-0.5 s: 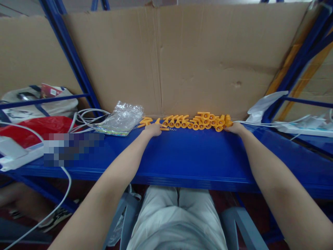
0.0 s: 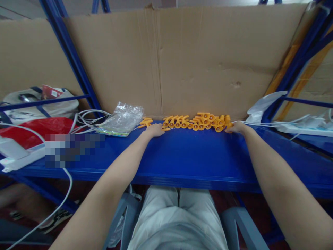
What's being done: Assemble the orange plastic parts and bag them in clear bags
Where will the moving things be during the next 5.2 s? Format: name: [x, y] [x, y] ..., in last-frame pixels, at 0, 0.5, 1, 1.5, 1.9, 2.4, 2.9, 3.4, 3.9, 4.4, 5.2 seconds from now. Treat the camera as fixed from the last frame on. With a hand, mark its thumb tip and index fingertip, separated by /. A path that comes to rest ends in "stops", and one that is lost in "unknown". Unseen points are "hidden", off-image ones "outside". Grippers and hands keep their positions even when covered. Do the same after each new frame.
orange T-handle with metal screw: [163, 129] [166, 127] [170, 127] [170, 128] [172, 127] stops
orange plastic corkscrew sleeve: [229, 128] [229, 117] [196, 128] [194, 127] [189, 127] stops
left hand: [162, 131]/[161, 129] [168, 129]/[168, 128] [171, 131]/[171, 128] [171, 131]/[171, 127] [173, 130]/[173, 126] [173, 130]/[173, 126] stops
right hand: [225, 132]/[228, 131] [228, 122]/[228, 120] [195, 131]/[193, 128] [193, 129]/[191, 124] [189, 129]/[183, 123] [188, 129]/[185, 123] [190, 130]/[186, 121] [189, 121]/[190, 125] [189, 125]/[190, 128] [189, 128]/[189, 125] [190, 120]/[191, 132]

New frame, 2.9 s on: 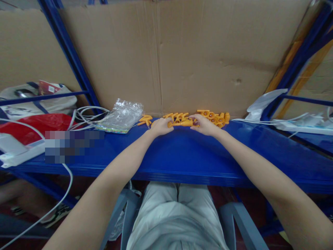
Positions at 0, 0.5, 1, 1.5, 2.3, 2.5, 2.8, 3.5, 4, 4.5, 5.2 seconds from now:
orange T-handle with metal screw: [172, 124] [172, 124] [172, 123] [172, 124] [173, 124] [173, 124] [174, 124] [172, 123] [197, 106] [198, 111] hidden
orange plastic corkscrew sleeve: [188, 123] [187, 123] [187, 123] [187, 123] [188, 123] [188, 124] [188, 124] [187, 122] [206, 109] hidden hidden
orange T-handle with metal screw: hidden hidden hidden hidden hidden hidden hidden hidden hidden [160, 126] [170, 130]
left hand: [172, 127]/[171, 122] [172, 126]/[172, 121] [172, 126]/[171, 121] [172, 126]/[172, 121] [174, 126]/[173, 121] [173, 127]/[173, 121] [174, 127]/[174, 121] [174, 125]/[173, 118] [158, 127]/[162, 122] [157, 127]/[161, 127] [168, 131]/[170, 132]
right hand: [190, 127]/[186, 118] [189, 118]/[190, 122] [189, 122]/[190, 125] [189, 125]/[189, 122] [190, 117]/[191, 129] [188, 125]/[188, 123] [189, 116]/[191, 129] [189, 122]/[190, 120] [204, 111]/[201, 105] [199, 119]/[193, 118] [231, 115]/[226, 108]

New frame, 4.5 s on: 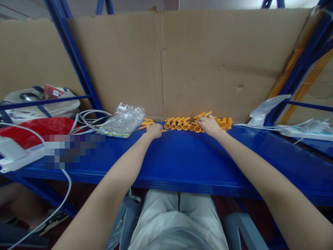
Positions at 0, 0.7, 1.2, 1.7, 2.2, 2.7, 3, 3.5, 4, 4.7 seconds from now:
orange T-handle with metal screw: [162, 131] [172, 135] [172, 135] [173, 135] [174, 134] [173, 131] [174, 131] [175, 131] [176, 131] [178, 129]
orange plastic corkscrew sleeve: hidden [230, 123] [229, 123] [232, 126] [234, 127] [203, 122] [195, 130] [195, 128] [195, 128] [189, 130]
left hand: [159, 131]/[162, 131] [170, 135]/[172, 136] [171, 135]/[173, 136] [171, 135]/[173, 136] [173, 135]/[174, 136] [174, 132]/[176, 133] [176, 131]/[177, 133] [175, 131]/[177, 132] [176, 131]/[178, 132] [178, 129]/[180, 130]
right hand: [201, 123]/[195, 123] [233, 120]/[229, 113] [229, 125]/[226, 121] [234, 122]/[232, 121] [230, 126]/[233, 127] [204, 124]/[201, 121] [195, 131]/[193, 130] [195, 130]/[191, 126] [195, 131]/[190, 126] [188, 131]/[184, 126]

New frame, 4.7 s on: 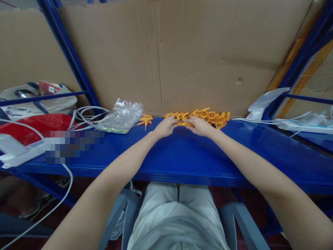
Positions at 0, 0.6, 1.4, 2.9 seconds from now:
orange T-handle with metal screw: [176, 124] [177, 123] [178, 123] [180, 106]
orange plastic corkscrew sleeve: [187, 124] [188, 122] [189, 123] [194, 107]
left hand: [176, 124]/[178, 125] [176, 123]/[180, 123] [178, 124]/[181, 123] [172, 119]/[176, 113]
right hand: [187, 126]/[182, 121] [190, 124]/[191, 124] [190, 119]/[194, 127] [194, 111]/[195, 106]

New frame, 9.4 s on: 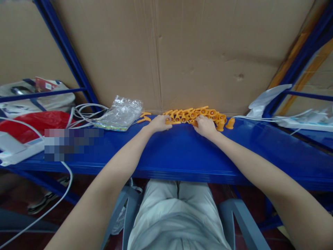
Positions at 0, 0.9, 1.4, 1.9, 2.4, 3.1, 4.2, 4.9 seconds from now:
orange plastic corkscrew sleeve: [195, 123] [193, 122] [187, 123] [189, 122] stops
right hand: [196, 125]/[195, 122] [193, 124]/[191, 121] [190, 125]/[186, 118] [187, 126]/[185, 119] [191, 119]/[192, 122] [192, 116]/[193, 124] [190, 120]/[191, 122] [190, 121]/[192, 122]

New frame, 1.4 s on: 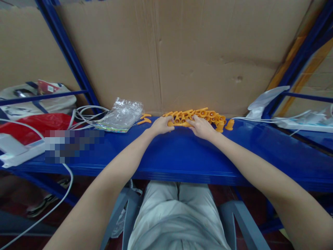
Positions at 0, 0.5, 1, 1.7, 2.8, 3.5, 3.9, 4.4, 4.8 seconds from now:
right hand: [190, 126]/[185, 120] [187, 127]/[185, 121] [191, 120]/[192, 124] [192, 118]/[193, 125] [190, 121]/[191, 123] [190, 123]/[192, 123] [190, 117]/[192, 126] stops

